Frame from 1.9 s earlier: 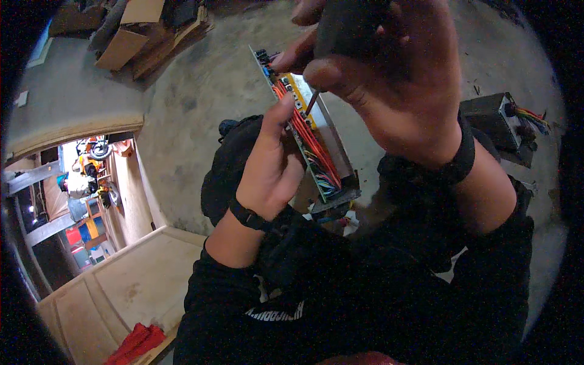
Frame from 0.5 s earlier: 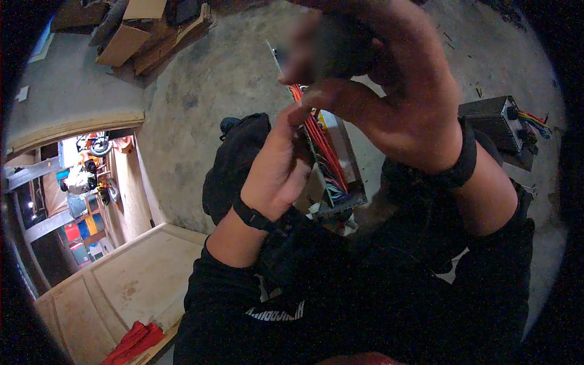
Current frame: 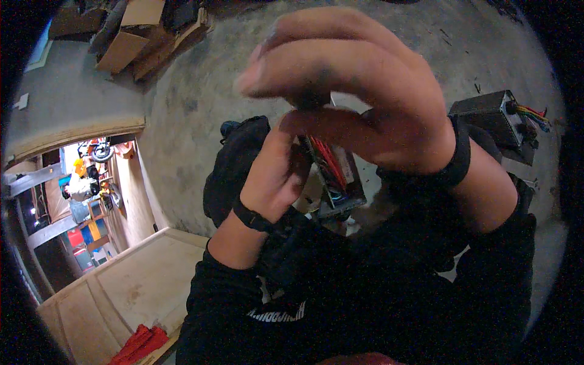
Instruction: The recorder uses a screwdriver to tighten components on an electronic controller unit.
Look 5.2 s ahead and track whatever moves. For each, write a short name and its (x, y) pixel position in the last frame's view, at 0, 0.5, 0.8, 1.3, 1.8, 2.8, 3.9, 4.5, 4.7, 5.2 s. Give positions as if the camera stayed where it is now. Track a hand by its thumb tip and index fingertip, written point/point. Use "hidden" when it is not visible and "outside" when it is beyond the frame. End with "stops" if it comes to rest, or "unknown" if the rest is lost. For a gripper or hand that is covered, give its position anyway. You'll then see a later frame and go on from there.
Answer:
open controller circuit board with red wires: (328, 157) (309, 142) (311, 142) (316, 141) (314, 142) (318, 155) (319, 151) (321, 157) (320, 147) (318, 149)
dark-handled screwdriver: (312, 100) (312, 56) (312, 56) (317, 56) (311, 57) (298, 105) (316, 90) (298, 102) (288, 73) (290, 64)
right hand: (303, 110)/(279, 78) (302, 91)/outside (298, 118)/outside (307, 104)/outside (307, 97)/outside (318, 127)/(259, 80) (283, 105)/(232, 53) (286, 132)/(241, 104) (295, 133)/(239, 88) (293, 100)/(236, 52)

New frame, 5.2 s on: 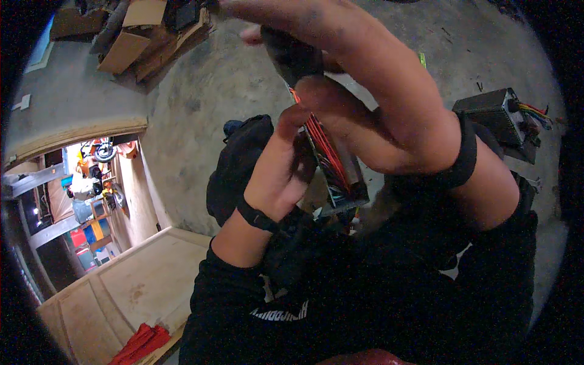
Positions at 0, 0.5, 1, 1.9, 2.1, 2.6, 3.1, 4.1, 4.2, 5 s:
open controller circuit board with red wires: (322, 144) (334, 162) (322, 143) (323, 142) (320, 141) (320, 142) (326, 150) (321, 141) (322, 141) (319, 148)
dark-handled screwdriver: (297, 57) (326, 87) (319, 60) (332, 65) (303, 64) (295, 72) (323, 75) (327, 65) (329, 68) (306, 91)
left hand: (293, 104)/(323, 103) (295, 102)/(323, 96) (299, 107)/(319, 102) (297, 103)/(317, 100) (300, 107)/(318, 105) (297, 107)/(316, 106) (299, 104)/(323, 103) (298, 111)/(319, 101) (300, 116)/(319, 103) (294, 112)/(314, 109)
right hand: (299, 93)/(250, 45) (296, 108)/(265, 49) (286, 87)/(241, 28) (297, 99)/(273, 30) (268, 97)/(257, 34) (295, 100)/(264, 39) (281, 118)/(252, 56) (340, 147)/(301, 118) (344, 156)/(309, 138) (327, 106)/(276, 47)

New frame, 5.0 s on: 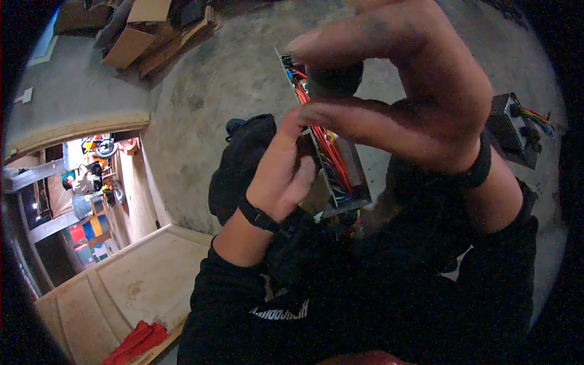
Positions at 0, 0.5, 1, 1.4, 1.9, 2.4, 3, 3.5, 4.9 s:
open controller circuit board with red wires: (328, 146) (335, 140) (328, 139) (328, 137) (309, 126) (327, 133) (336, 139) (329, 135) (339, 144)
dark-handled screwdriver: (333, 79) (323, 69) (334, 63) (322, 69) (344, 63) (341, 45) (359, 63) (344, 56) (341, 44)
left hand: (305, 107)/(325, 106) (302, 94)/(330, 92) (311, 101)/(330, 100) (308, 96)/(330, 95) (273, 89)/(307, 81) (300, 92)/(330, 91) (307, 100)/(339, 92) (306, 93)/(339, 91) (311, 98)/(351, 104)
right hand: (355, 97)/(303, 32) (320, 78)/(313, 30) (321, 78)/(305, 19) (333, 67)/(311, 11) (326, 98)/(355, 5) (409, 194)/(362, 89) (339, 107)/(327, 32) (347, 68)/(309, 10) (304, 92)/outside

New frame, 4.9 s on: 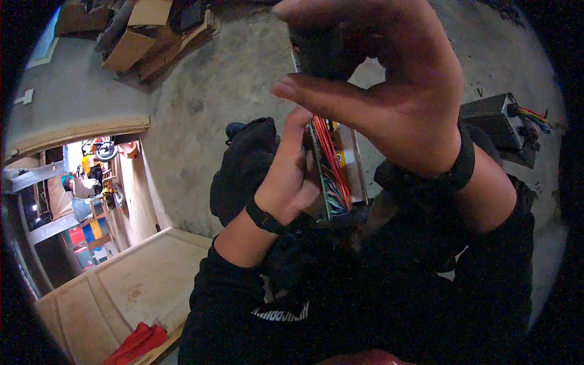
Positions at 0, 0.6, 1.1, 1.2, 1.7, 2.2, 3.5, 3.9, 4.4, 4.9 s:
open controller circuit board with red wires: (332, 148) (327, 141) (322, 141) (324, 141) (329, 147) (325, 140) (207, 156) (200, 153) (200, 151) (221, 129)
dark-handled screwdriver: (321, 55) (307, 71) (304, 71) (301, 71) (313, 80) (345, 67) hidden hidden hidden (363, 38)
left hand: (304, 104)/(343, 108) (288, 98)/(339, 96) (292, 94)/(335, 95) (288, 96)/(332, 96) (299, 101)/(344, 105) (294, 89)/(332, 97) (147, 160)/(177, 129) (137, 150)/(174, 129) (144, 151)/(184, 117) (168, 125)/(212, 97)
right hand: (290, 99)/(247, 7) (330, 111)/(278, 36) (310, 97)/(273, 35) (311, 103)/(272, 31) (312, 101)/(294, 41) (343, 55)/outside (358, 133)/(360, 131) (340, 124)/(341, 122) (338, 114)/(338, 112) (349, 51)/(352, 46)

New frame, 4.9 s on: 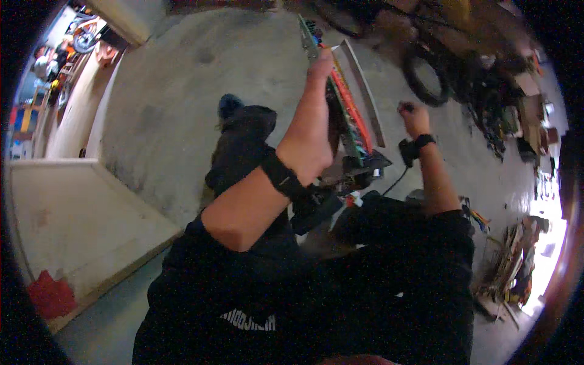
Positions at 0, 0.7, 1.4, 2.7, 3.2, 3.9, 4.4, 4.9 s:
open controller circuit board with red wires: (348, 100) (415, 150) (417, 149) (400, 156) (381, 156) (414, 157) (398, 152) (410, 149)
dark-handled screwdriver: (408, 108) (446, 159) (459, 170) (453, 165) (453, 166) (454, 163) (420, 149) (422, 149)
left hand: (315, 48)/(350, 67) (422, 119)/(420, 132) (420, 124)/(420, 119) (408, 121)/(404, 123) (393, 142)/(379, 112) (415, 131)/(416, 126) (405, 118)/(406, 133) (419, 116)/(415, 124)
right hand: (392, 108)/(395, 106) (430, 147)/(436, 139) (423, 146)/(431, 138) (414, 154)/(420, 144) (413, 154)/(420, 144) (414, 152)/(420, 140) (413, 144)/(418, 132) (417, 144)/(424, 136)

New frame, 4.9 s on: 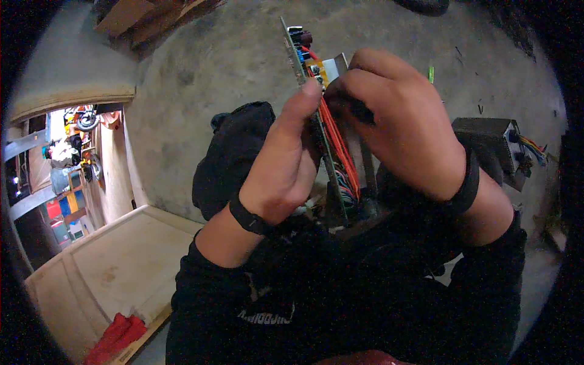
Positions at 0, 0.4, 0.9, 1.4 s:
open controller circuit board with red wires: (330, 128) (332, 147) (329, 130) (331, 130)
dark-handled screwdriver: (361, 111) (357, 135) (375, 102) (451, 17)
left hand: (309, 82)/(335, 82) (312, 94)/(338, 96) (309, 86)/(339, 90) (305, 81)/(333, 84)
right hand: (353, 106)/(353, 93) (353, 124)/(358, 111) (357, 96)/(362, 77) unknown

